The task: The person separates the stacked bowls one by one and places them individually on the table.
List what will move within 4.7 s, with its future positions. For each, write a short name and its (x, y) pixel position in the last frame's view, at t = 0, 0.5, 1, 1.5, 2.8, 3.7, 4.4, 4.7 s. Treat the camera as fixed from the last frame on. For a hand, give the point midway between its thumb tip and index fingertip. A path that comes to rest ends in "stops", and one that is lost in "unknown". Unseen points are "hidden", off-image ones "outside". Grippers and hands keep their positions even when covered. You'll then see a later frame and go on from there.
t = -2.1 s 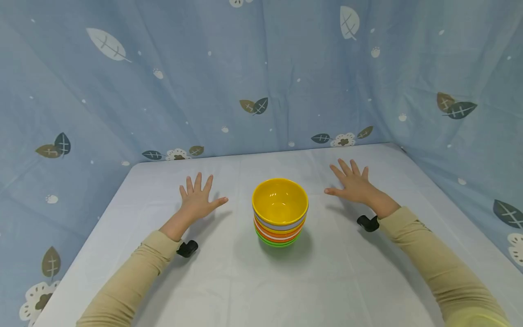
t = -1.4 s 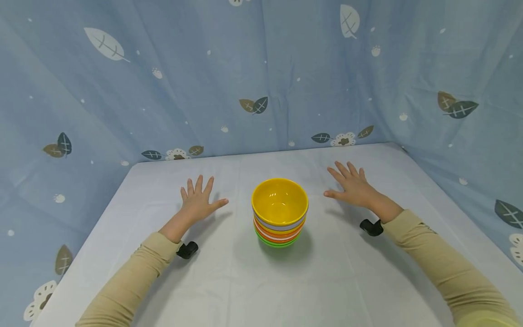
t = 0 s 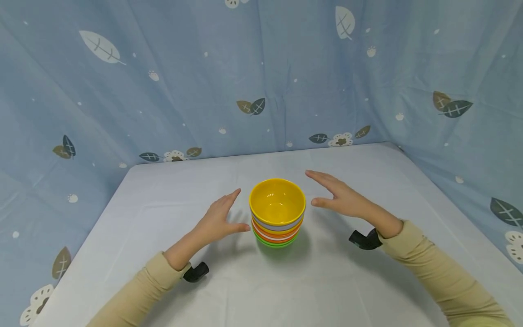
yellow plastic bowl: (278, 203) (278, 203) (278, 203) (277, 202) (279, 201) (287, 189) (300, 178) (306, 174)
left hand: (243, 209) (249, 215) (256, 220) (258, 222) stops
right hand: (306, 188) (298, 193) (291, 198) (287, 200) (287, 198) (297, 187) (310, 176) (316, 173)

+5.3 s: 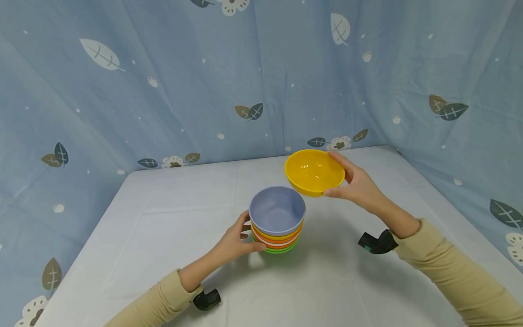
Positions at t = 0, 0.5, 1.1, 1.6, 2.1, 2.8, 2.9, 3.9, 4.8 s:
yellow plastic bowl: (315, 173) (321, 170) (329, 169) (331, 168) (333, 168) (337, 169) (338, 169) (345, 172) (349, 174)
right hand: (326, 170) (333, 168) (341, 167) unknown

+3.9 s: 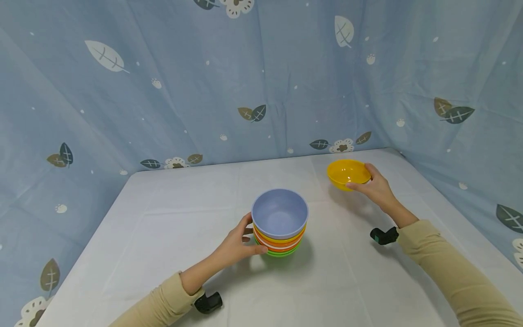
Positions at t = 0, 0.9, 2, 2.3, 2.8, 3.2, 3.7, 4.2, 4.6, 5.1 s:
yellow plastic bowl: (349, 174) (353, 176) (360, 174) stops
right hand: (357, 173) (360, 175) (366, 178) (365, 177) (369, 175) (366, 175) (354, 178) (336, 187) (325, 193) (313, 201)

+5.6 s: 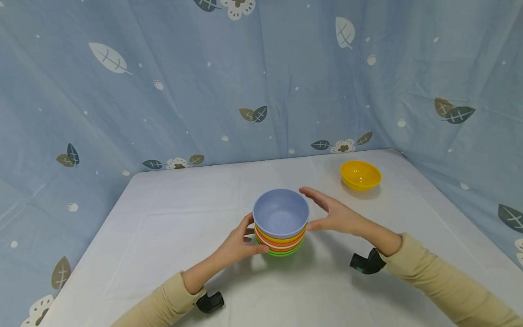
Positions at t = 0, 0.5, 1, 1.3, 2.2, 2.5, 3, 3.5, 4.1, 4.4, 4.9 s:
lavender-blue plastic bowl: (281, 213) (281, 213) (281, 214) (282, 213) (285, 201) (290, 193) (297, 186) (301, 180) (306, 177) stops
right hand: (300, 208) (293, 210) (291, 211) (291, 211) (295, 198) (300, 190) (308, 183) (311, 178) (316, 175) stops

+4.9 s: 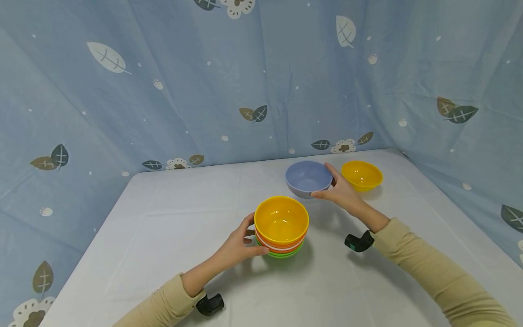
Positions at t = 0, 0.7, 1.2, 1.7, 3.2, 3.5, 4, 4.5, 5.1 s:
right hand: (319, 177) (319, 179) (318, 181) (318, 179) (320, 179) (321, 179) (322, 180) (327, 182) (323, 195)

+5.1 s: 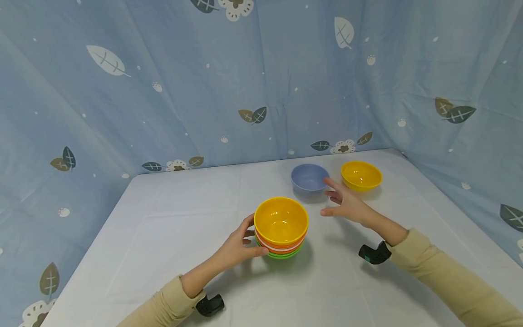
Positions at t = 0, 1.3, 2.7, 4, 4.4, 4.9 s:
yellow plastic bowl: (281, 221) (281, 221) (281, 221) (259, 190) (251, 184) (247, 183)
left hand: (262, 232) (255, 224) (270, 220) (246, 189) (238, 185) (235, 184)
right hand: (322, 195) (295, 227) stops

